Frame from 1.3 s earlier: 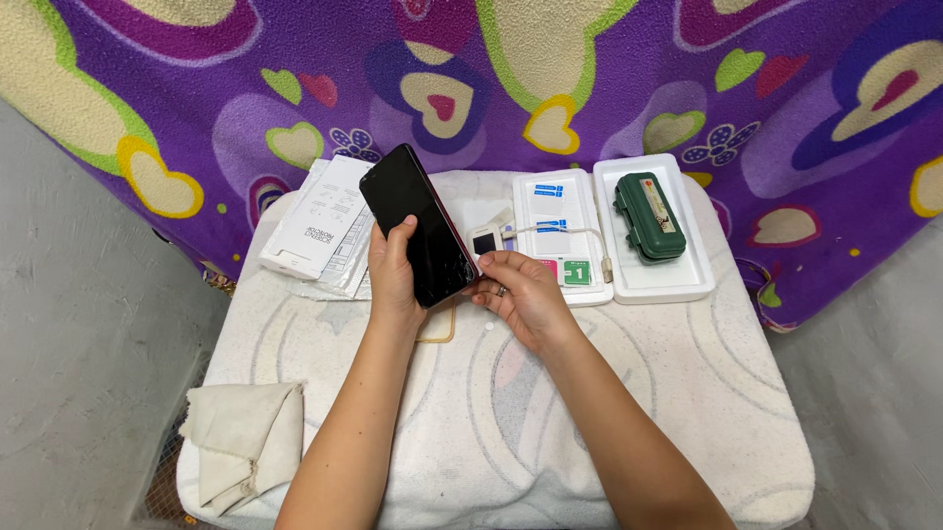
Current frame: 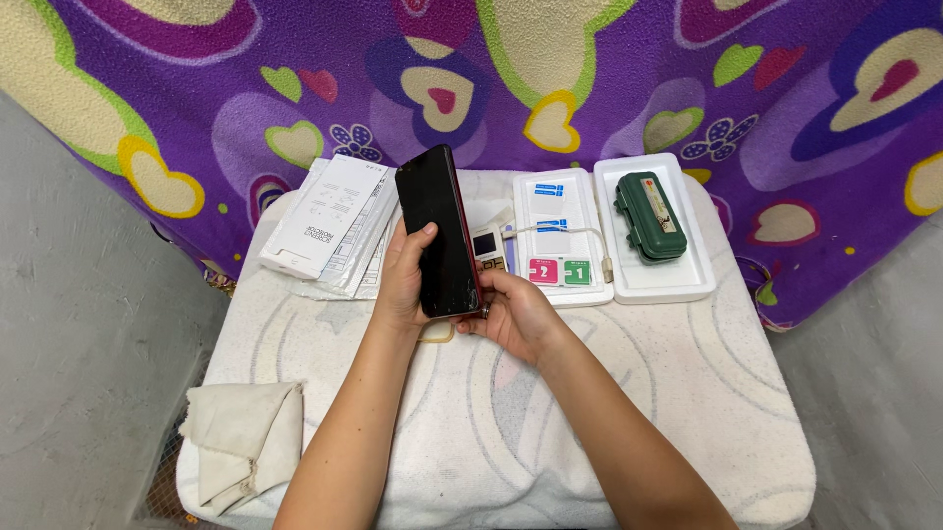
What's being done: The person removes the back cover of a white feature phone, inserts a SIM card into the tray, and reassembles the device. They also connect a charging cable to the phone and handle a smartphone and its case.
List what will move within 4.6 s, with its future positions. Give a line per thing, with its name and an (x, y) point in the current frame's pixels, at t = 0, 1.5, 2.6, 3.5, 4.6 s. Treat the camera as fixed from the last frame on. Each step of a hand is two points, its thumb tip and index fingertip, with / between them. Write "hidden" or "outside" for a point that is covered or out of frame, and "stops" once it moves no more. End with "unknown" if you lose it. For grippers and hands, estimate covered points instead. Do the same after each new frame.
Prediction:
black smartphone with red edges: (439, 231) (451, 237) (409, 220) (417, 222) (426, 226)
left hand: (433, 225)/(440, 201) (444, 231)/(447, 214) (399, 211)/(408, 209) (408, 214)/(419, 204) (419, 217)/(430, 205)
right hand: (481, 272)/(457, 279) (469, 281)/(465, 275) (491, 254)/(488, 241) (484, 263)/(482, 249) (479, 269)/(478, 258)

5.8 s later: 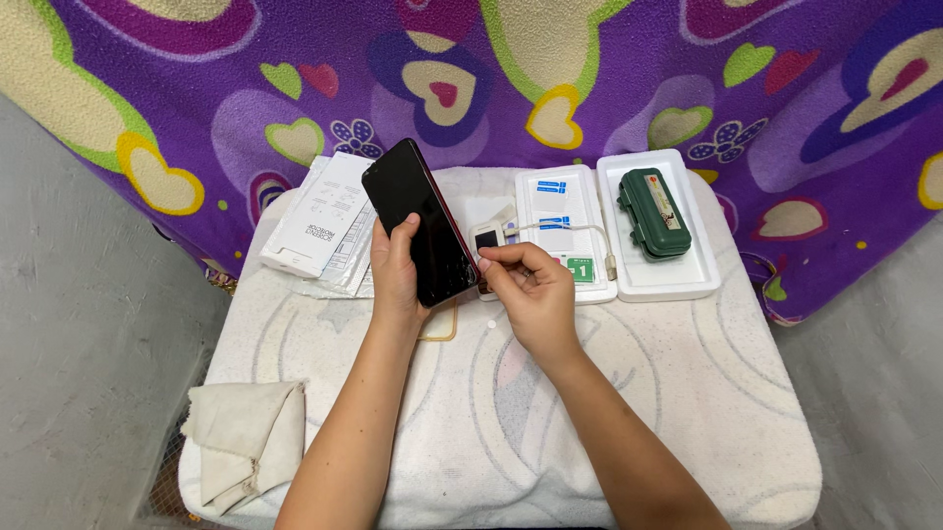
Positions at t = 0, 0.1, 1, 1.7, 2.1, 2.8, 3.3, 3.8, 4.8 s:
black smartphone with red edges: (421, 222) (420, 222) (422, 222) (429, 224) (438, 228) (445, 230) (438, 228) (438, 227) (451, 236)
left hand: (414, 217)/(413, 197) (415, 218)/(413, 198) (416, 215)/(414, 199) (425, 217)/(420, 201) (435, 220)/(430, 204) (445, 222)/(436, 204) (435, 220)/(428, 203) (435, 218)/(426, 199) (454, 229)/(447, 213)
right hand: (486, 264)/(482, 253) (486, 263)/(482, 254) (493, 255)/(489, 248) (504, 254)/(488, 253) (492, 262)/(488, 265) (498, 270)/(499, 275) (504, 258)/(494, 253) (495, 268)/(488, 266) (492, 291)/(508, 296)

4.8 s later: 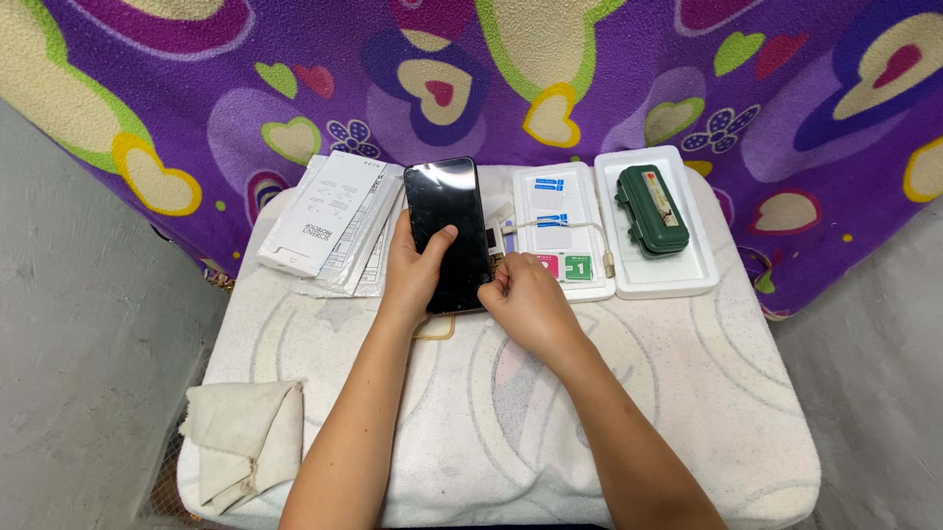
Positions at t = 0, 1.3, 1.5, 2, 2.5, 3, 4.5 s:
black smartphone with red edges: (448, 236) (429, 228) (429, 225) (432, 227) (425, 227) (423, 227) (430, 228)
left hand: (450, 228)/(443, 212) (429, 216)/(422, 203) stops
right hand: (489, 290)/(505, 294) (487, 265)/(483, 269) (492, 257)/(484, 264) (496, 257)/(491, 261) (487, 255)/(484, 256) (480, 258)/(479, 259) (486, 254)/(486, 264)

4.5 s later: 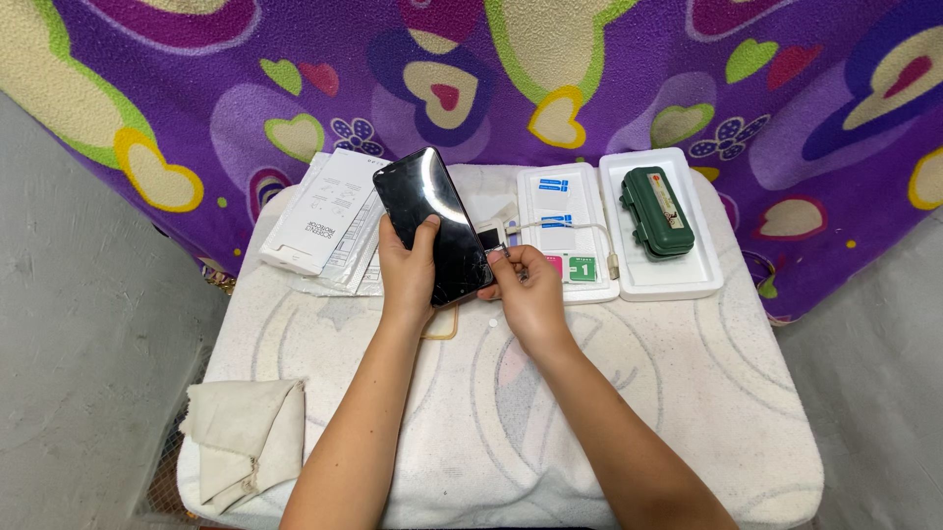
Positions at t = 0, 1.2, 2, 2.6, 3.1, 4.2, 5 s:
black smartphone with red edges: (435, 227) (419, 234) (444, 252) stops
black SIM tray: (497, 252) (517, 233) (514, 237) (513, 236) (518, 236) (504, 242) (500, 243)
small SIM card: hidden (516, 235) (514, 237) (513, 236) (518, 236) (503, 242) (496, 243)
left hand: (431, 217)/(423, 206) (422, 217)/(399, 204) (446, 244)/(402, 211) (447, 228)/(435, 204) (498, 250)/(499, 256) (487, 240)/(491, 248) (480, 233)/(493, 243)
right hand: (490, 253)/(491, 263) (518, 235)/(513, 243) (512, 235)/(506, 245) (512, 236)/(506, 246) (521, 234)/(515, 243) (504, 242)/(498, 255) (505, 242)/(501, 246)

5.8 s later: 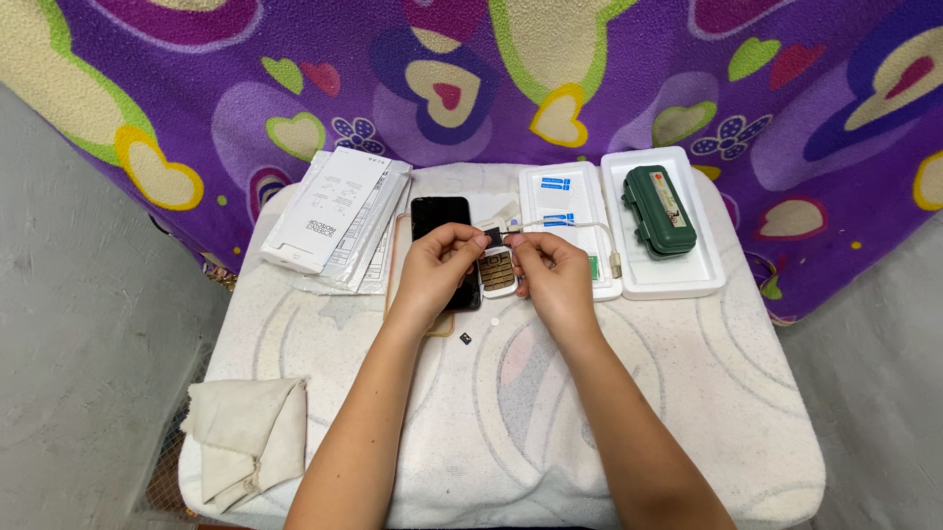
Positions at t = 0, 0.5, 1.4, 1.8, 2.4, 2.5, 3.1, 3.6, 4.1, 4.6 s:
black SIM tray: (500, 237) (501, 240) (507, 267) (493, 306) (487, 353) stops
small SIM card: (466, 339) (466, 339) (465, 284) (464, 259) (490, 240) (487, 237) (491, 242) (505, 254) stops
left hand: (484, 239)/(487, 243) (486, 247)/(486, 251) (468, 337)/(471, 333) (464, 262)/(460, 255) (485, 237)/(482, 232) (482, 236)/(481, 229) (487, 244)/(487, 234) (499, 256)/(501, 245) (501, 257)/(504, 253) (496, 257)/(499, 259)
right hand: (513, 239)/(503, 242) (516, 239)/(514, 246) (516, 259)/(515, 268) (500, 291)/(506, 294) (503, 302)/(495, 306) (505, 306)/(493, 302) (499, 317)/(507, 314) (510, 258)/(512, 258) (514, 251)/(507, 257) (513, 259)/(508, 263)

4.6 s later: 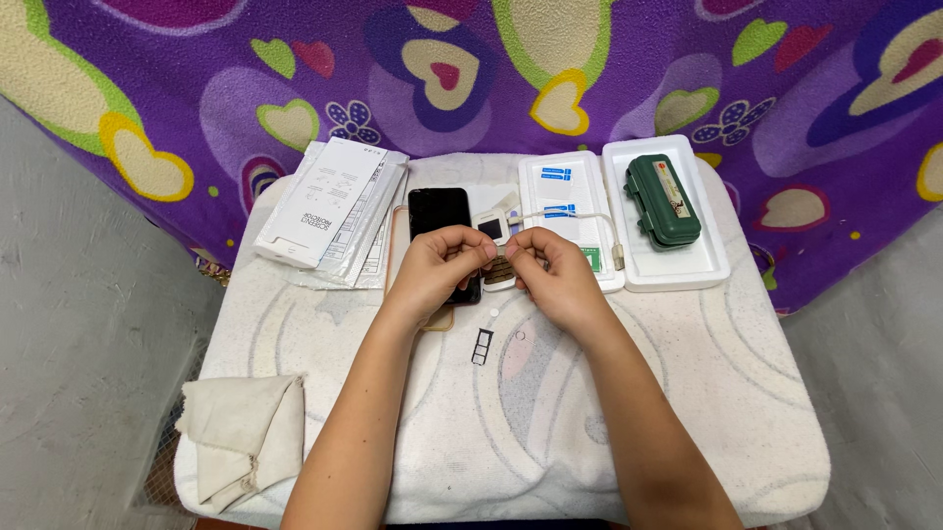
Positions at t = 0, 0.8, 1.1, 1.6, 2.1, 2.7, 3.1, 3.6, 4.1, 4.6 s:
black SIM tray: (482, 347) (482, 347) (482, 351) (499, 331) (485, 252) (491, 253) (489, 241) (485, 240) (488, 241) (496, 248)
small SIM card: (501, 249) (520, 236) (520, 236) (517, 235) (505, 247) (502, 246) (508, 234) (497, 247) stops
left hand: (491, 250)/(494, 251) (483, 342)/(484, 326) (486, 353)/(481, 336) (498, 315)/(485, 318) (467, 230)/(467, 235) (483, 240)/(484, 244) (472, 230)/(474, 235) (462, 225)/(467, 235) (466, 226)/(469, 231) (487, 240)/(490, 242)
right hand: (508, 252)/(503, 256) (521, 237)/(519, 239) (521, 238)/(519, 241) (520, 239)/(517, 240) (511, 245)/(506, 244) (504, 250)/(503, 247) (513, 243)/(513, 237) (504, 260)/(503, 247) stops

